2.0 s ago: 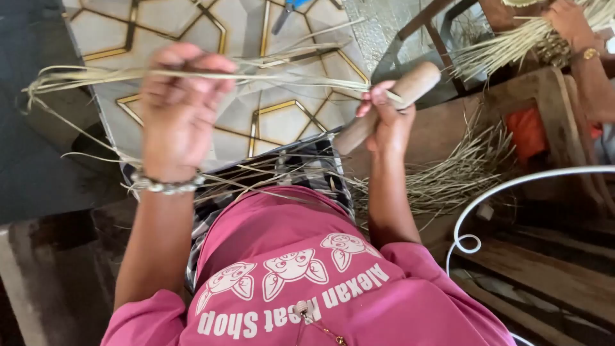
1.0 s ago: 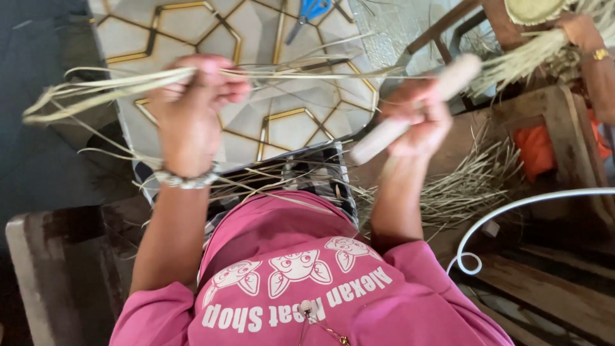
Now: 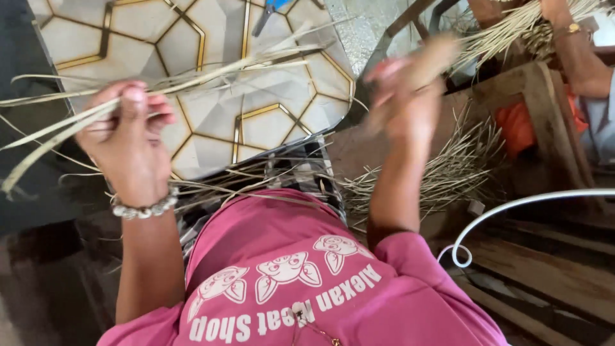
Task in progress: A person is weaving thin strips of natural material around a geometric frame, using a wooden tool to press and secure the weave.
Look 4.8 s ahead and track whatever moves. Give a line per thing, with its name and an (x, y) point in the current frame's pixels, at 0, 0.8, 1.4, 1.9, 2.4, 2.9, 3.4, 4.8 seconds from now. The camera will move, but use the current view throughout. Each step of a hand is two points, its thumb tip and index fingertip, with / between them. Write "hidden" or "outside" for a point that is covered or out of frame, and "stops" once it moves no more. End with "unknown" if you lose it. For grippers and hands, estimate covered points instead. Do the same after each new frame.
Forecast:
flat wooden stick: (413, 82) (404, 109) (457, 111) (457, 106) (457, 118) (436, 104) (400, 103) (414, 52)
bunch of pale dried strips: (159, 91) (153, 90) (181, 83) stops
long pale dried strip: hidden (218, 103) (200, 127) (191, 141) (216, 170) (229, 110) (335, 119) (318, 70)
left hand: (135, 88)/(135, 82) outside outside outside outside unknown
right hand: (391, 77)/(385, 83) (400, 92)/(412, 87) (479, 86)/(475, 90) (473, 89)/(478, 79) (484, 103)/(481, 116) (454, 85)/(453, 95) (421, 85)/(409, 92) (400, 25)/(399, 27)

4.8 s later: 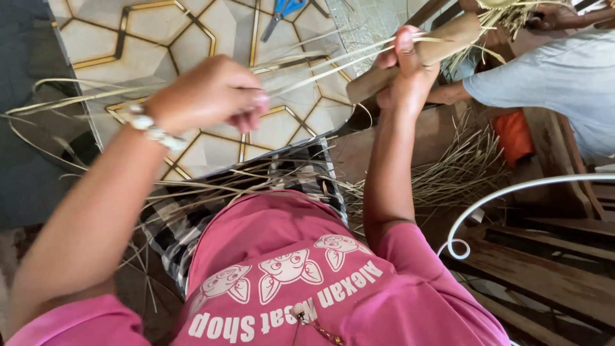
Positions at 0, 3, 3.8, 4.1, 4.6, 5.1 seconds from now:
flat wooden stick: (414, 59) (349, 77) (364, 113) (380, 60) (372, 49) (362, 49)
long pale dried strip: (322, 74) (174, 99) (278, 58) (303, 71) (293, 60) (290, 65)
left hand: (266, 99)/(258, 118) (33, 118)/(17, 107) (207, 51)/(218, 63) (262, 69)/(261, 72) (237, 87)/(223, 73) (215, 54)/(210, 40)
right hand: (401, 32)/(400, 35) (326, 73)/(330, 67) (335, 103)/(331, 109) (353, 62)/(333, 64) (349, 46)/(344, 50) (338, 60)/(337, 70)

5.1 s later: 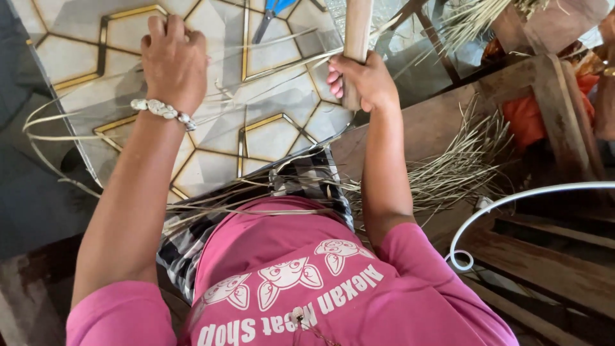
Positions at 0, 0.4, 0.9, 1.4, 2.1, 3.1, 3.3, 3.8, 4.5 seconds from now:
flat wooden stick: (357, 46) (350, 41) (326, 82) outside (288, 55) (234, 94) (240, 61) (242, 88) (249, 93)
long pale dried strip: (279, 67) (277, 81) (295, 95) (285, 83) (235, 103) (211, 116) (233, 130) (217, 109) (223, 123)
left hand: (197, 60)/(190, 44) (235, 48)/(244, 54) (270, 119)/(278, 115) (188, 149)/(188, 141) (216, 124)/(221, 125) (204, 125)/(203, 147) (230, 155)/(235, 167) (216, 122)/(220, 131) (218, 131)/(221, 131)
right hand: (330, 60)/(330, 71) (324, 48)/(307, 60) (285, 78)/(292, 84) outside (248, 64)/(269, 62) (224, 96)/(217, 87) (225, 68)/(235, 57) (226, 91)/(214, 61) (233, 119)/(220, 95)

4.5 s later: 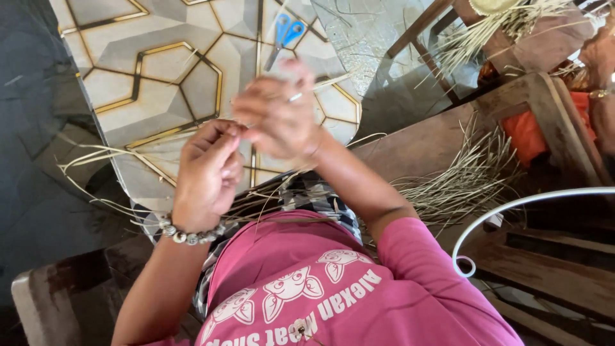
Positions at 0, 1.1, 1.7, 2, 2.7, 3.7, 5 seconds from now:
flat wooden stick: (264, 104) (232, 129) outside (267, 47) (274, 72) (324, 65) (361, 10)
long pale dried strip: (242, 130) (228, 154) (253, 122) (232, 141) (238, 72) (268, 97) (273, 111)
left hand: (237, 138)/(240, 137) (233, 162)/(233, 172) (221, 228)/(226, 230) (176, 185)/(191, 185) (248, 192)/(219, 172) (245, 112)/(242, 118) (195, 208)/(203, 206)
right hand: (251, 125)/(240, 106) (226, 144)/(234, 133) outside/(303, 8) (237, 75)/(238, 77) (237, 106)/(238, 108) (313, 71)/(292, 66) (362, 6)/(348, 22)

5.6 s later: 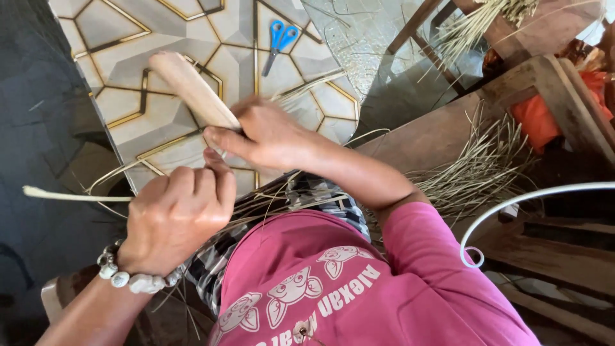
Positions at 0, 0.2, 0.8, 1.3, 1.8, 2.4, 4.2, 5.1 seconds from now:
flat wooden stick: (211, 108) (264, 49) (249, 87) (294, 31) (227, 141) (225, 149) (221, 142) (200, 191)
long pale dried strip: (213, 159) (236, 145) (217, 157) (230, 154) (192, 142) (206, 170) (202, 160) (218, 205)
left hand: (208, 154)/(207, 166) (207, 199)/(205, 198) (179, 175)/(181, 189) (179, 319)/(160, 247) (200, 158)/(197, 163) (196, 172)/(197, 176) (201, 163)/(199, 168) (220, 205)/(223, 207)
right hand: (208, 129)/(242, 148) (257, 44)/(275, 67) (239, 95)/(227, 111) (281, 45)/(282, 52) (205, 154)/(193, 139) (204, 150)/(203, 146) (199, 151)/(193, 139) (205, 200)/(218, 183)

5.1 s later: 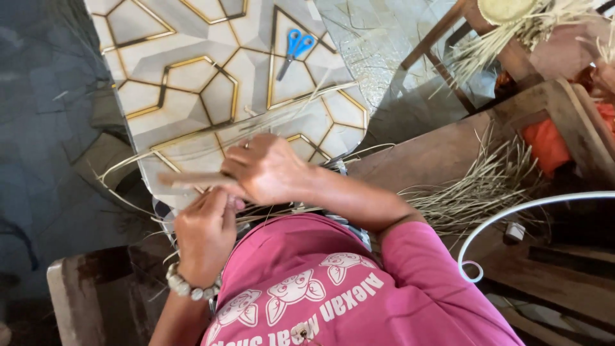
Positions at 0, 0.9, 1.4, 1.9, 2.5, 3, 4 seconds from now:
flat wooden stick: (216, 180) (266, 55) (228, 159) (295, 33) (231, 130) (214, 122) (349, 23)
long pale dried strip: (231, 195) (237, 145) (228, 178) (250, 128) (224, 172) (190, 172) (236, 140)
left hand: (232, 197)/(234, 199) (196, 217)/(198, 195) (221, 194)/(226, 182) (177, 239)/(186, 235) (215, 189)/(223, 186) (185, 199)/(163, 180) (164, 258)/(175, 254)
right hand: (221, 188)/(233, 174) (260, 75)/(263, 85) (211, 170)/(247, 179) (284, 44)/(298, 54) (215, 134)/(220, 125) (213, 125)/(226, 119) (344, 9)/(343, 27)

